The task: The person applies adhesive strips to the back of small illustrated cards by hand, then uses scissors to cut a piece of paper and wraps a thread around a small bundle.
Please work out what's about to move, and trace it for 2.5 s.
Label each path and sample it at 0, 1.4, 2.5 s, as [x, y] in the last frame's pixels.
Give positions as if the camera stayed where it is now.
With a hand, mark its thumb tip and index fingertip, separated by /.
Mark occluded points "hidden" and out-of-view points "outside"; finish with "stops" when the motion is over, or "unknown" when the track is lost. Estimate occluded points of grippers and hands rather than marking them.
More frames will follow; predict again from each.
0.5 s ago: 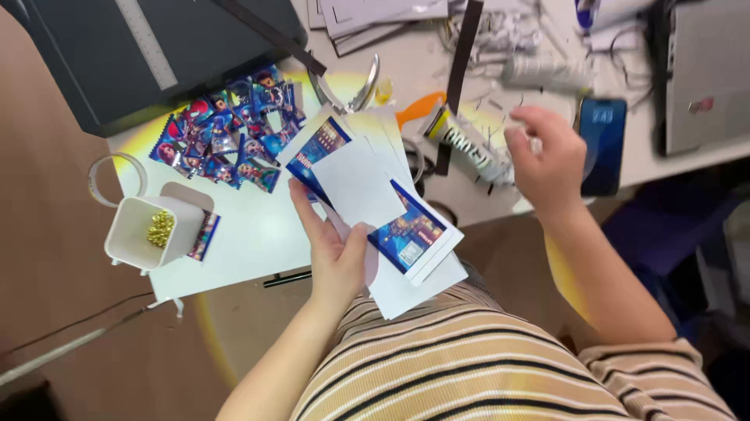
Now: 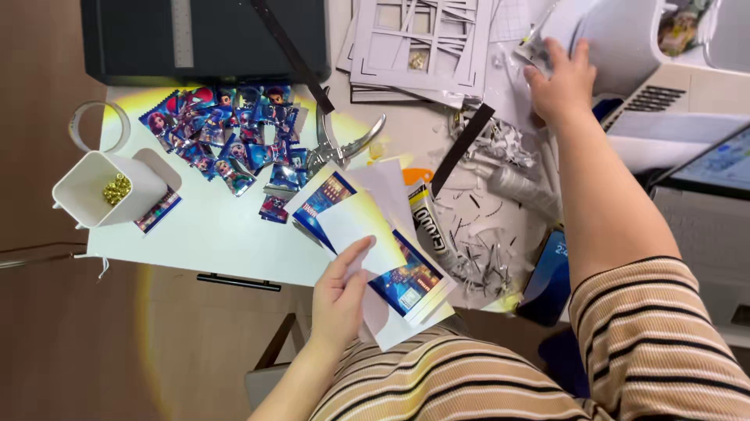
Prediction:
stack of white and blue printed paper sheets: [375, 251] [416, 202] [501, 178]
small pale tube with yellow print: [538, 32] [538, 32] outside
left hand: [362, 273]/[371, 242] [408, 230]/[396, 180] [432, 254]/[431, 229]
right hand: [530, 67]/[548, 40] [530, 187]/[529, 166] [497, 31]/[504, 16]

